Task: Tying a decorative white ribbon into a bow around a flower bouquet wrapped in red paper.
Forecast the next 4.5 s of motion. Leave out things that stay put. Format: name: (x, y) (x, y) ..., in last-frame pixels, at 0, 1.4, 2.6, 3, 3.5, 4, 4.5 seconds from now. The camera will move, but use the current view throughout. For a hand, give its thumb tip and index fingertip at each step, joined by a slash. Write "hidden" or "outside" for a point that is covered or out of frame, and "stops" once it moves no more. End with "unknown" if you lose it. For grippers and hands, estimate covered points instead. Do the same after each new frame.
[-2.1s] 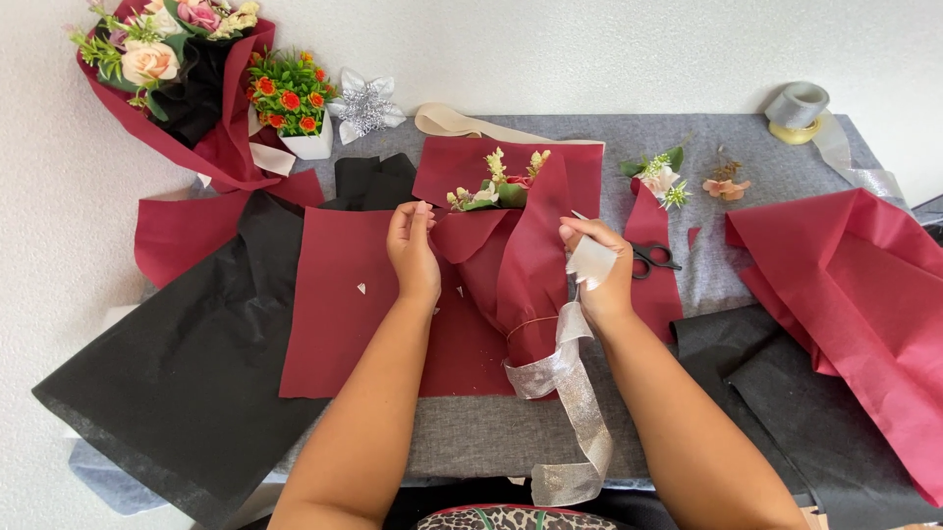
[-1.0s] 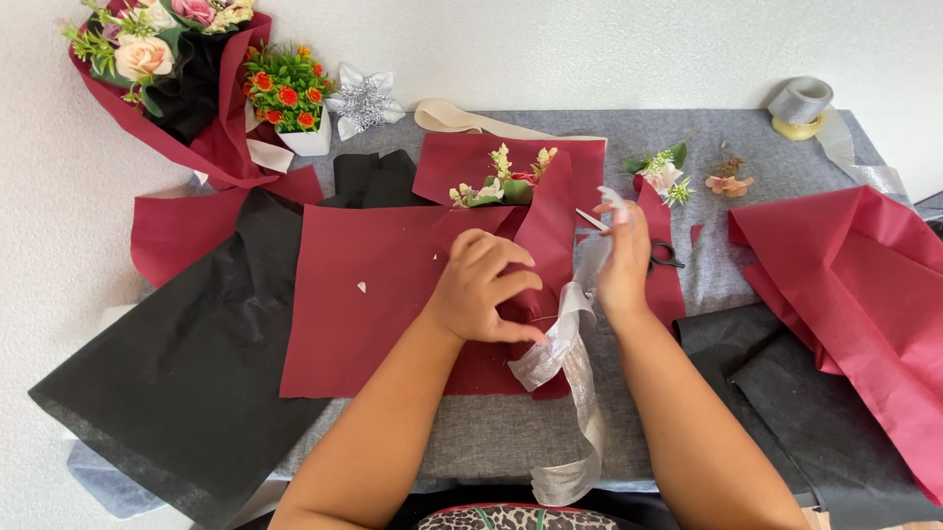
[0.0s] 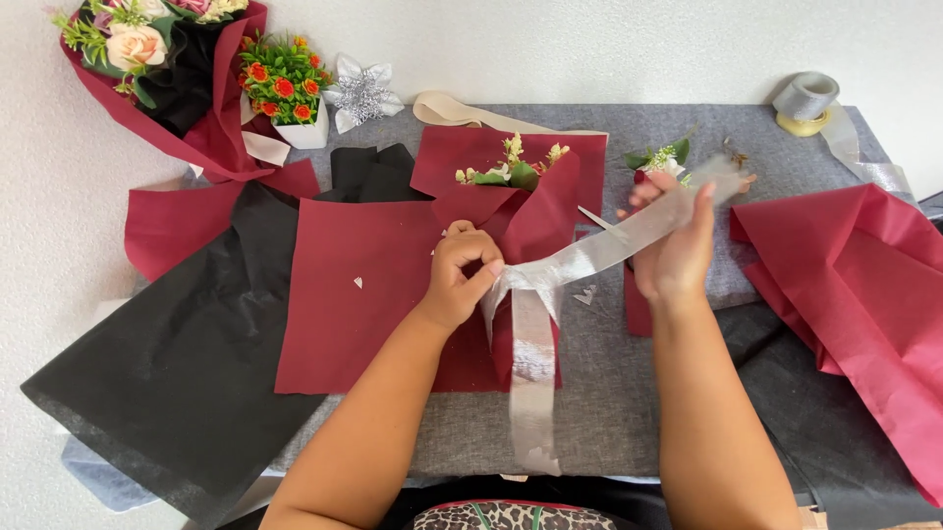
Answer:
small bouquet wrapped in red paper: (525, 243) (552, 273) stops
sheer white ribbon length: (533, 280) (515, 295) (531, 298) (543, 271) (634, 251) (635, 255) (484, 372)
left hand: (503, 260)/(486, 283) (491, 275)/(486, 273) (449, 340)/(491, 312) (468, 336)/(486, 320) (451, 358)/(450, 326) (432, 398)/(419, 380) (412, 367)/(438, 343)
right hand: (709, 189)/(654, 181) (556, 293)/(556, 284) (567, 283)/(566, 290) (626, 269)/(605, 200) (673, 202)/(703, 158) (685, 204)/(689, 181) (699, 190)/(688, 173)

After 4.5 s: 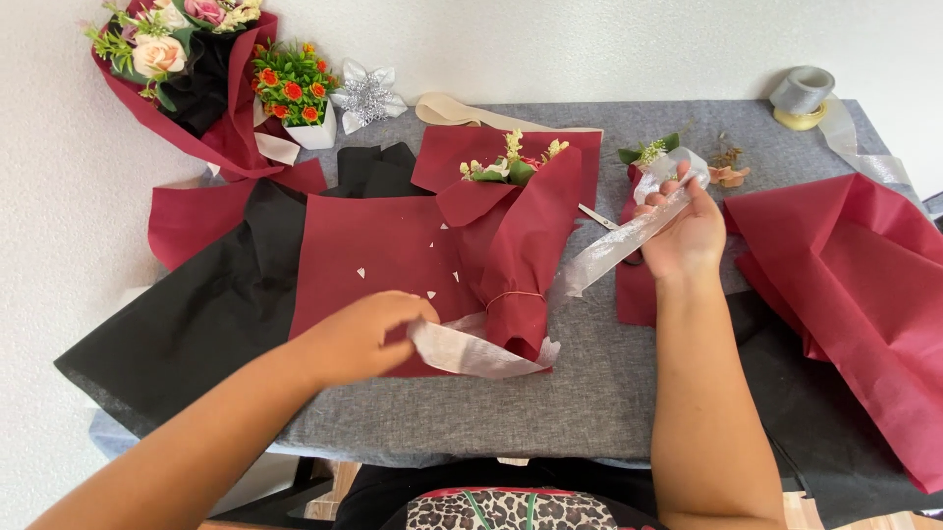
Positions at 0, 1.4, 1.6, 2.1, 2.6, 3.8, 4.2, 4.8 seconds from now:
sheer white ribbon length: (479, 355) (519, 172) (524, 185) (514, 245) (511, 241) (563, 286) (491, 235) (542, 268)
left hand: (409, 347)/(434, 326) (506, 163)/(485, 195) (512, 194)/(477, 209) (498, 234)/(460, 241) (479, 226)/(477, 228) (559, 258)/(551, 280) (512, 179)/(517, 184) (567, 186)/(572, 176)
right hand: (690, 181)/(679, 165) (659, 230)/(653, 236) (646, 230)/(641, 244) (660, 208)/(654, 235) (713, 204)/(692, 228) (717, 207)/(692, 226) (659, 224)/(644, 234) (568, 216)/(574, 205)

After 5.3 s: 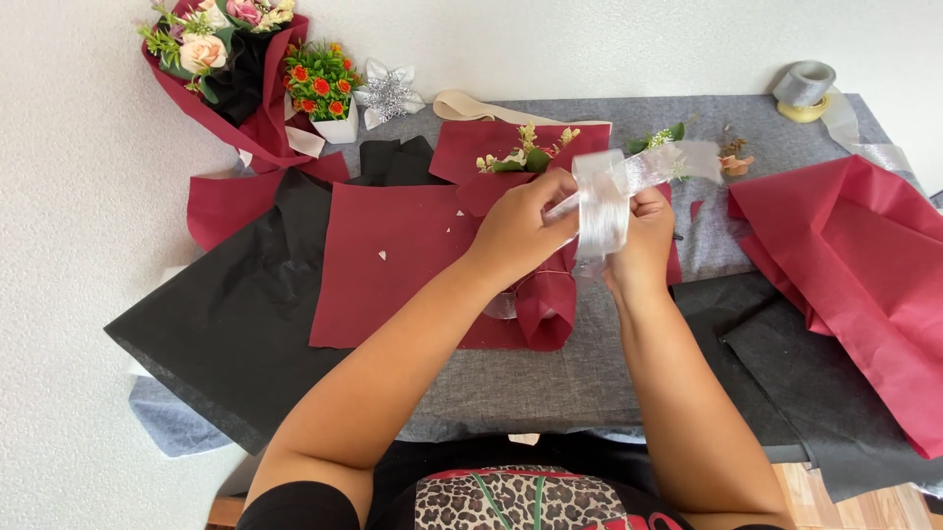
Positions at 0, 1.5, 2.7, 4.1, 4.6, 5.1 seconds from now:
small bouquet wrapped in red paper: (542, 272) (542, 272) (515, 232) (500, 220) (511, 223) (505, 229)
sheer white ribbon length: (601, 203) (549, 252) (517, 271) (518, 246) (517, 248) (513, 256)
left hand: (585, 225)/(583, 201) (434, 236)/(438, 238) (446, 248)/(468, 263) (437, 241)/(451, 242) (499, 283)/(465, 253) (504, 297)/(491, 286)
right hand: (603, 191)/(611, 195) (677, 249)/(679, 258) (552, 290)/(551, 270) (786, 493)/(816, 446) unknown

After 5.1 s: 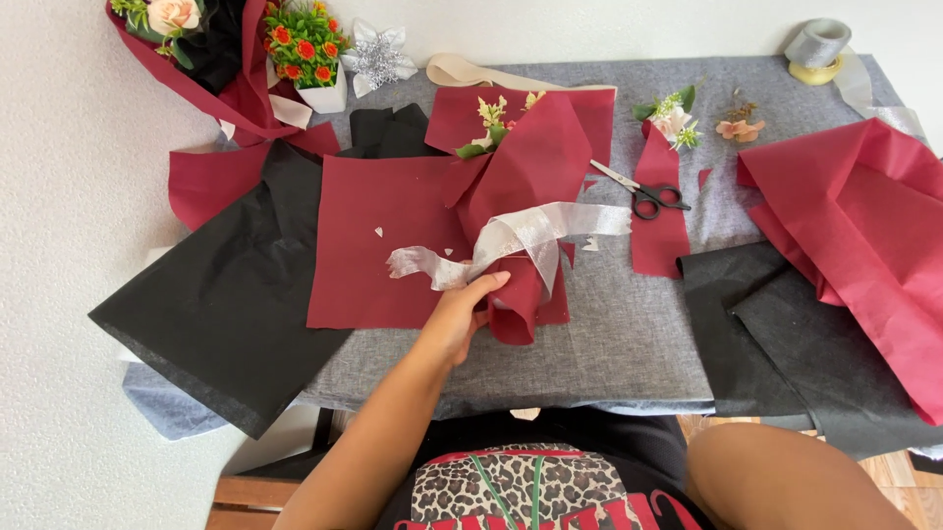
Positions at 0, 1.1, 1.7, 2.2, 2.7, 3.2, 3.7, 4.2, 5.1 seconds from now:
small bouquet wrapped in red paper: (519, 203) (522, 208) (530, 211) (533, 211) (534, 205) (536, 212) (546, 222) (546, 233) (539, 235)
sheer white ribbon length: (522, 231) (526, 237) (529, 243) (531, 246) (539, 237) (538, 240) (548, 262) (544, 280) (529, 289)
left hand: (514, 275)/(498, 263) (523, 292)/(485, 255) (485, 263)/(478, 250) (507, 258)/(470, 246) (544, 270)/(481, 240) (469, 240)/(470, 214) (451, 237)/(486, 251) (466, 264)/(488, 282) (397, 262)/(416, 272)
right hand: outside/(832, 514) (539, 297)/(551, 255) (556, 287)/(565, 271) (554, 291)/(559, 279) (559, 283)/(568, 260) (590, 239)/(590, 248) (652, 265)/(654, 270) (633, 277)/(622, 275) (671, 278)/(663, 280)

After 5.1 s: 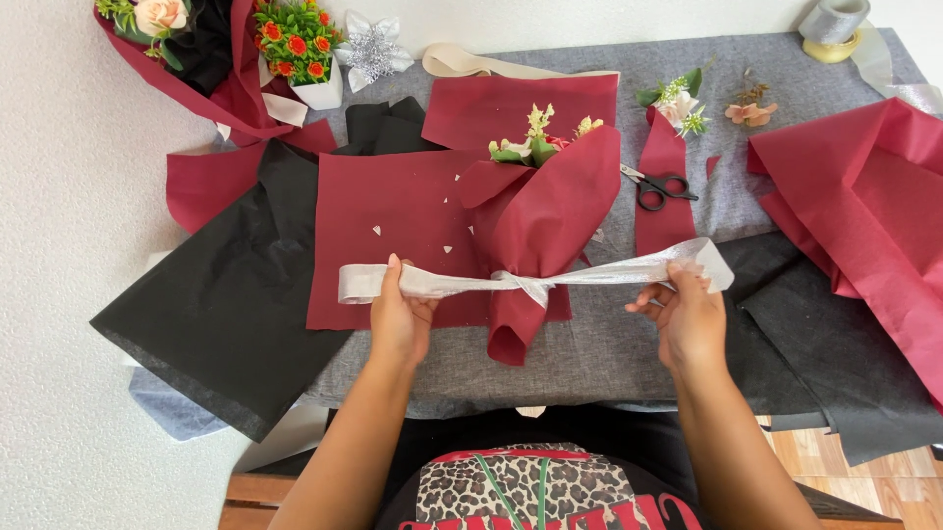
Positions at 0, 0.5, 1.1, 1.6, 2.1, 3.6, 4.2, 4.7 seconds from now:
small bouquet wrapped in red paper: (535, 228) (537, 227) (536, 227) (495, 207) (498, 212) (509, 196) (517, 207) (526, 193)
sheer white ribbon length: (526, 284) (528, 286) (524, 280) (467, 259) (449, 290) (531, 244) (543, 256) (561, 265)
left hand: (391, 260)/(411, 269) (429, 258)/(437, 242) (524, 281)/(501, 280) (436, 259)/(472, 274) (423, 280)/(484, 282) (547, 308)/(497, 248) (505, 282)/(509, 254) (530, 266)/(525, 255)
right hand: (673, 269)/(666, 271) (669, 250)/(654, 252) (546, 311)/(540, 289) (531, 287)/(524, 273) (514, 300)/(522, 299) (542, 289)/(558, 239) (580, 227)/(558, 247) (606, 233)/(578, 255)

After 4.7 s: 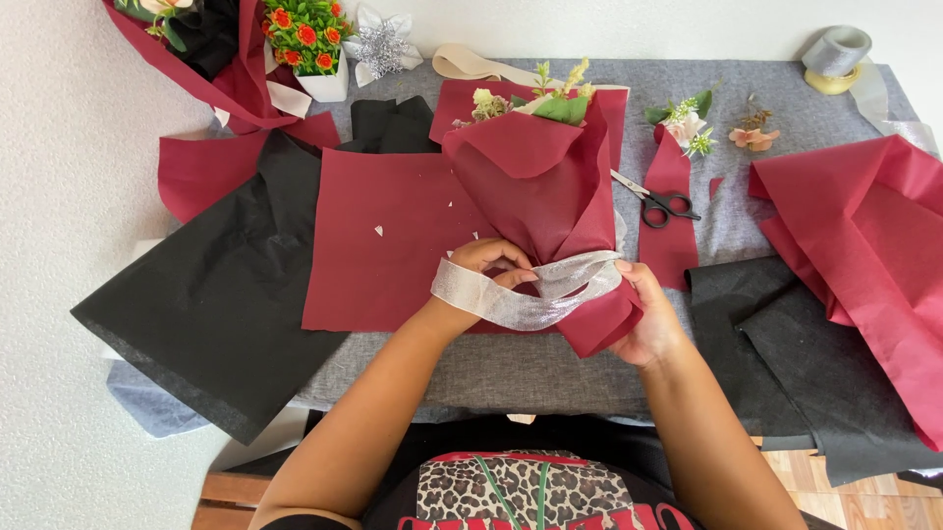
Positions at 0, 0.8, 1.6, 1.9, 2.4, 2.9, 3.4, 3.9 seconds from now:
small bouquet wrapped in red paper: (548, 206) (557, 225) stops
sheer white ribbon length: (567, 277) (537, 293) (543, 270) (542, 278) (555, 281) (533, 273) (546, 269) (547, 270)
left hand: (538, 277)/(533, 265) (464, 253)/(457, 229) (368, 211)/(377, 249) (377, 228)/(388, 260) (583, 173)/(602, 183) (560, 142)/(543, 120) (542, 130)/(542, 54) (506, 221)/(523, 172)
right hand: (613, 248)/(584, 267) (579, 256)/(587, 238) (676, 237)/(664, 232) (677, 235)/(666, 233) (612, 201)/(608, 190) (595, 164)/(588, 158) (640, 150)/(705, 106) (626, 228)/(615, 194)

